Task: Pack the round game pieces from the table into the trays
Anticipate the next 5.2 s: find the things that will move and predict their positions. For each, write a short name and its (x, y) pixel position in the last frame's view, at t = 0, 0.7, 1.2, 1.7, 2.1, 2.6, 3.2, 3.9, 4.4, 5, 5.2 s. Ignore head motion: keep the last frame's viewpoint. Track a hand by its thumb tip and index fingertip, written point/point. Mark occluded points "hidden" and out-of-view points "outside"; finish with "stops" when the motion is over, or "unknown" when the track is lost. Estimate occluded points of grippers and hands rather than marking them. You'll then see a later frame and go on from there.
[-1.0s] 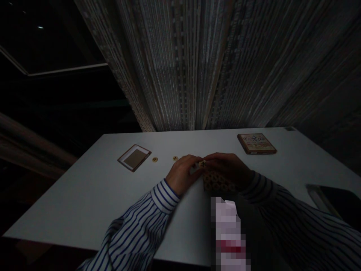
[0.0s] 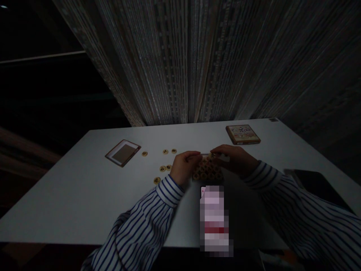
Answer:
round wooden game piece: (157, 181) (157, 181) (157, 181) (157, 181) (157, 181) (157, 181) (157, 181) (156, 181) (165, 182) (187, 188) hidden
left hand: (202, 157)/(202, 155) (190, 159)/(191, 158) (189, 160)/(189, 158) (189, 161)/(190, 160) (188, 162)/(189, 161) (193, 182)/(194, 173) (188, 188)/(190, 178) (157, 183)/(156, 177) (166, 186)/(166, 179) (192, 190)/(192, 182) (191, 184)/(195, 182)
right hand: (213, 160)/(209, 155) (216, 163)/(212, 160) (217, 163)/(213, 162) (216, 163)/(214, 162) (217, 161)/(214, 159) (221, 167)/(216, 165) (223, 166)/(219, 163) (199, 167)/(194, 164) unknown

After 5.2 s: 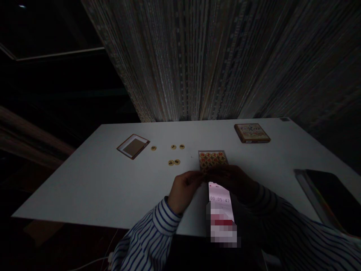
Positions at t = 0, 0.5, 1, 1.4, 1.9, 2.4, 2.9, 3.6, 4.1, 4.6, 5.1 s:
left hand: (202, 177)/(205, 175) (209, 168)/(211, 166) (204, 177)/(203, 168) (202, 175)/(203, 167) (202, 175)/(204, 165) (202, 175)/(203, 166) (202, 176)/(203, 167) (202, 176)/(204, 168) (180, 178)/(179, 172) (177, 185)/(174, 175) (177, 186)/(175, 177)
right hand: (208, 177)/(203, 175) (214, 173)/(208, 167) (222, 157)/(217, 153) (218, 159)/(215, 156) (217, 160)/(215, 157) (218, 160)/(215, 158) (223, 155)/(219, 153) (230, 164)/(223, 160) (234, 166)/(228, 162) (226, 177)/(221, 174) (234, 174)/(230, 172)

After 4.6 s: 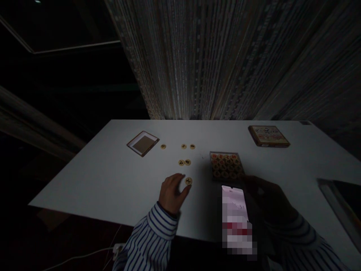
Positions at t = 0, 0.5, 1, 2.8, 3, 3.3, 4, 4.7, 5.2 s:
round wooden game piece: (182, 163) (182, 163) (182, 163) (182, 163) (182, 163) (181, 163) (202, 163) (219, 162) (222, 159)
left hand: (188, 186)/(185, 176) (188, 187)/(185, 178) (187, 187)/(186, 178) (178, 173)/(176, 166) (180, 166)/(177, 159) (182, 166)/(180, 160) (202, 169)/(202, 161) (217, 168)/(215, 163) (219, 165)/(221, 160)
right hand: (243, 183)/(237, 179) (251, 179)/(245, 177) (250, 181)/(245, 178) (230, 172)/(225, 169) (208, 166)/(204, 164) (198, 163)/(193, 161) (207, 162)/(204, 164) (226, 166)/(216, 161) (230, 169)/(223, 161)

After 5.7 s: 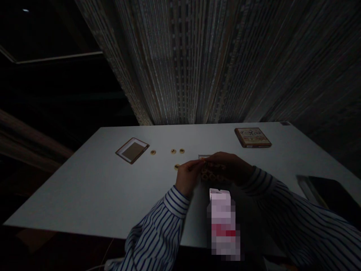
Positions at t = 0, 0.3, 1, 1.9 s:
right hand: (209, 169)/(201, 162) (214, 161)/(208, 157) (212, 163)/(208, 162) (212, 164)/(209, 164)

